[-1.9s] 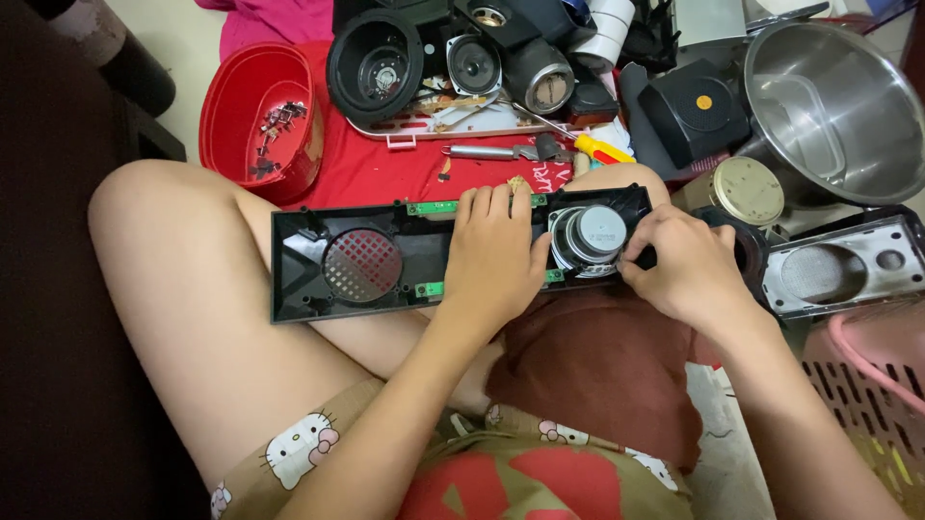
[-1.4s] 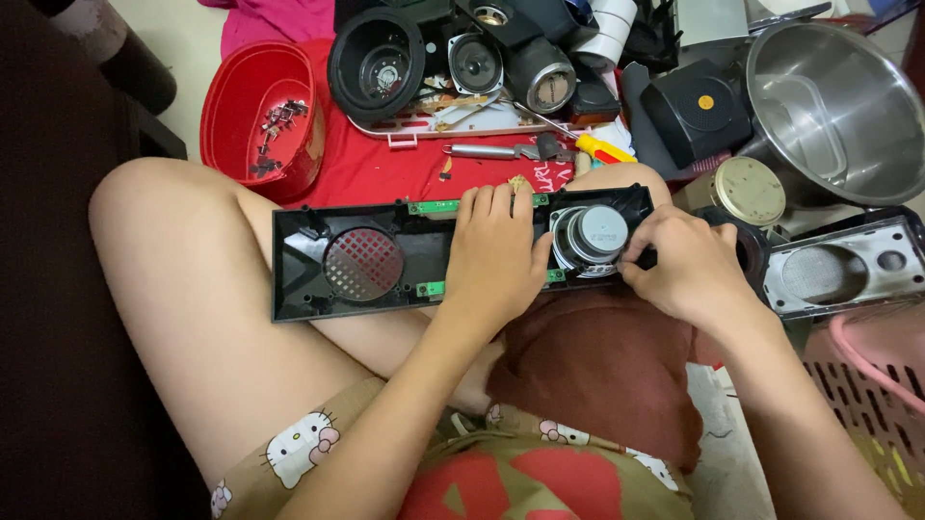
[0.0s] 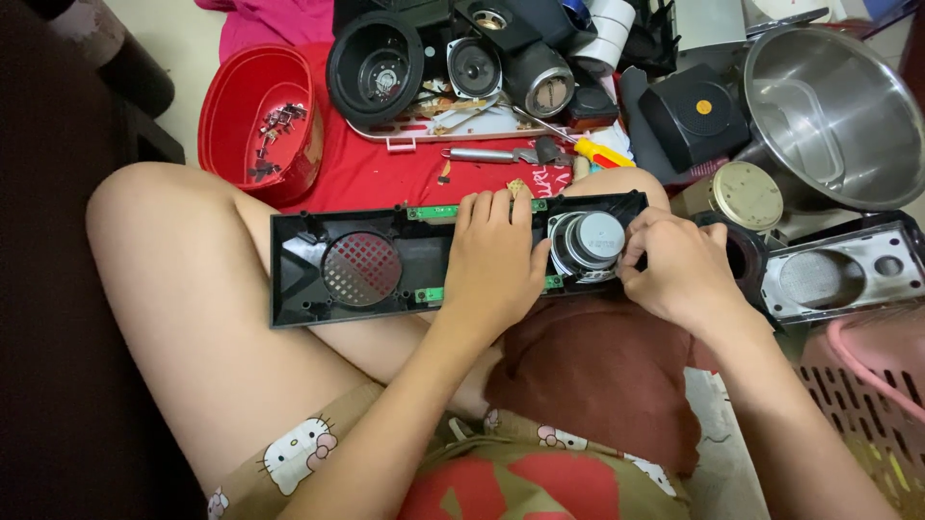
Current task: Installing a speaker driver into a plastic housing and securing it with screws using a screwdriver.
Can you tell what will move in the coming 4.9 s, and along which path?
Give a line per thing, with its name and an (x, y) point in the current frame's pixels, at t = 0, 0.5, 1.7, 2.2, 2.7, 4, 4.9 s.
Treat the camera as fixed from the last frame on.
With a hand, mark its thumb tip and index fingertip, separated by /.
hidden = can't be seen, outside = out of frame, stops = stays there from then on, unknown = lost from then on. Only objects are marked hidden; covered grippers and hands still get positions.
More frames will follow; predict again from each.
yellow and red screwdriver: (582, 146) (582, 146) (582, 146) (584, 144) (648, 112) (819, 224) (814, 206)
long black plastic speaker housing: (442, 259) (441, 258) (455, 257) (461, 250) (478, 251) (479, 262) (479, 258)
silver speaker driver: (590, 243) (591, 242) (595, 239) (592, 233) (609, 236) (620, 237) (622, 232)
left hand: (547, 240)/(524, 188) (546, 239)/(524, 189) (550, 242)/(528, 191) (544, 236)/(524, 186) (562, 233)/(542, 184) (624, 262)/(617, 193) (622, 258)/(614, 190)
right hand: (628, 275)/(625, 277) (630, 277)/(625, 276) (653, 244)/(655, 241) (598, 167)/(610, 151) (660, 140)/(666, 115) (824, 201)/(837, 193) (797, 222)/(836, 156)

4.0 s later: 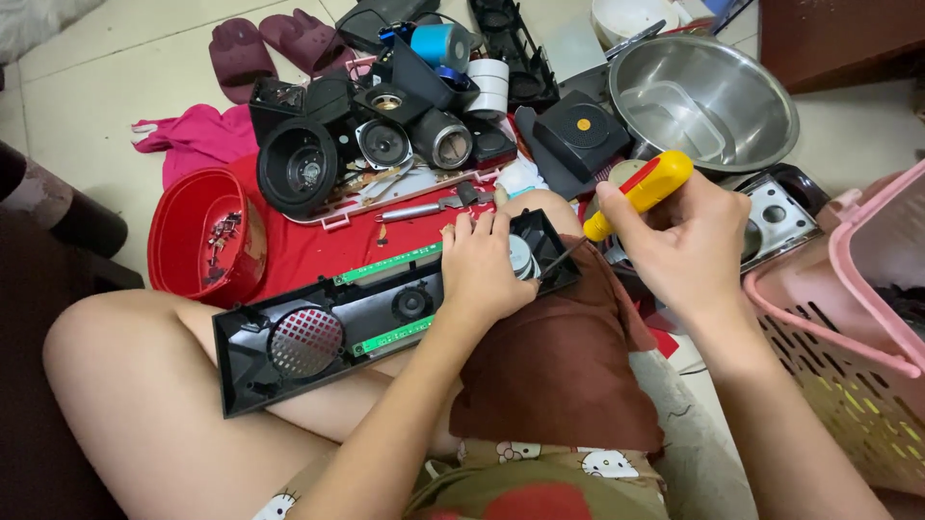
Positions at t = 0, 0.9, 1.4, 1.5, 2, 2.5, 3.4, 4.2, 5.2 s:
yellow and red screwdriver: (619, 208) (600, 196) (604, 204) (598, 208) (606, 215) (612, 223) (612, 215) (605, 219) (598, 223)
right hand: (612, 190)/(624, 181) (595, 212)/(594, 156) (601, 208)/(661, 183) (629, 219)/(617, 182) (604, 202)/(659, 187) (603, 198)/(680, 214) (634, 219)/(651, 194) (632, 230)/(624, 182) (597, 218)/(665, 218)

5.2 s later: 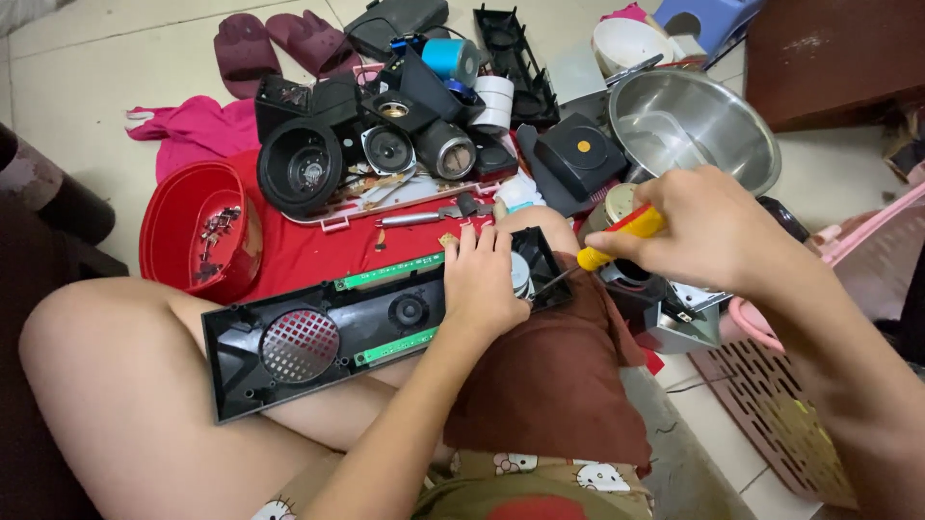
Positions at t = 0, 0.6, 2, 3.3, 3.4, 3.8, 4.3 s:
yellow and red screwdriver: (604, 247) (613, 247) (618, 240) (616, 182) (624, 178) (601, 187) (595, 185)
right hand: (602, 242)/(665, 246) (606, 246)/(636, 247) (622, 218)/(661, 248) (633, 150)/(649, 153) (644, 145)/(658, 155) (610, 162)/(628, 174) (603, 163)/(618, 163)

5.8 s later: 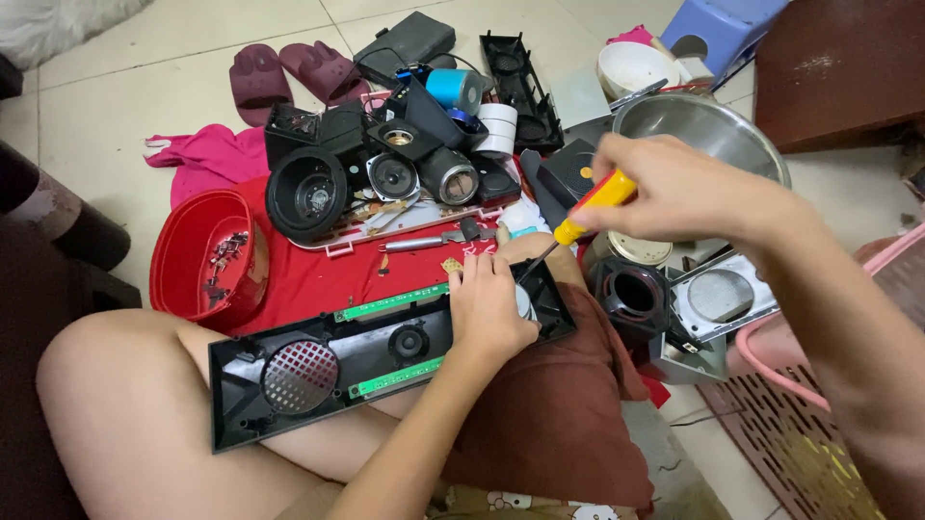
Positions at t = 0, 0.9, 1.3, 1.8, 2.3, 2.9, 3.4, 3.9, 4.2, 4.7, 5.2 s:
right hand: (584, 220)/(609, 192) (578, 215)/(596, 196) (572, 208)/(597, 202) (572, 212)/(601, 199) (579, 208)/(610, 207) (597, 230)/(601, 186) (592, 226)/(583, 195) (596, 231)/(585, 196) (591, 229)/(594, 212) (598, 233)/(581, 199) (570, 221)/(601, 214)

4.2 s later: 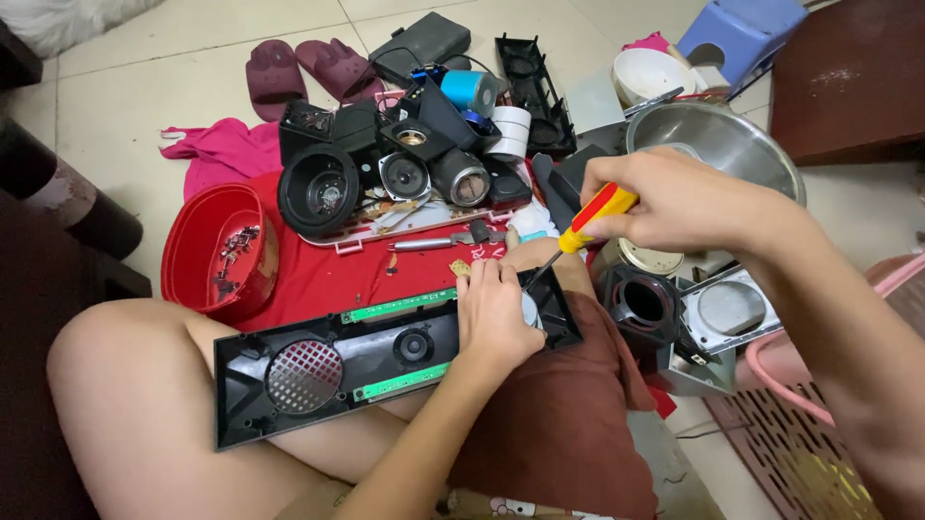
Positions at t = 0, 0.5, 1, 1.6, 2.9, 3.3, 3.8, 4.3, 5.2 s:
yellow and red screwdriver: (584, 228) (586, 228) (582, 230) (559, 217) (700, 264) (698, 249) (566, 283) (580, 306) (575, 318)
silver speaker driver: (528, 309) (529, 310) (527, 310) (526, 310) (539, 316) (527, 313) (503, 316) stops
left hand: (530, 326)/(510, 280) (533, 330)/(509, 276) (533, 330)/(509, 278) (523, 327)/(509, 286) (538, 333)/(525, 295) (541, 322)/(517, 262) (493, 367)/(470, 346) (496, 360)/(471, 336) (498, 363)/(471, 338)
right hand: (600, 234)/(603, 217) (606, 237)/(590, 203) (578, 225)/(610, 219) (545, 209)/(571, 190) (741, 250)/(747, 263) (753, 227)/(754, 244) (572, 261)/(585, 268) (590, 291)/(606, 288) (586, 303)/(595, 302)

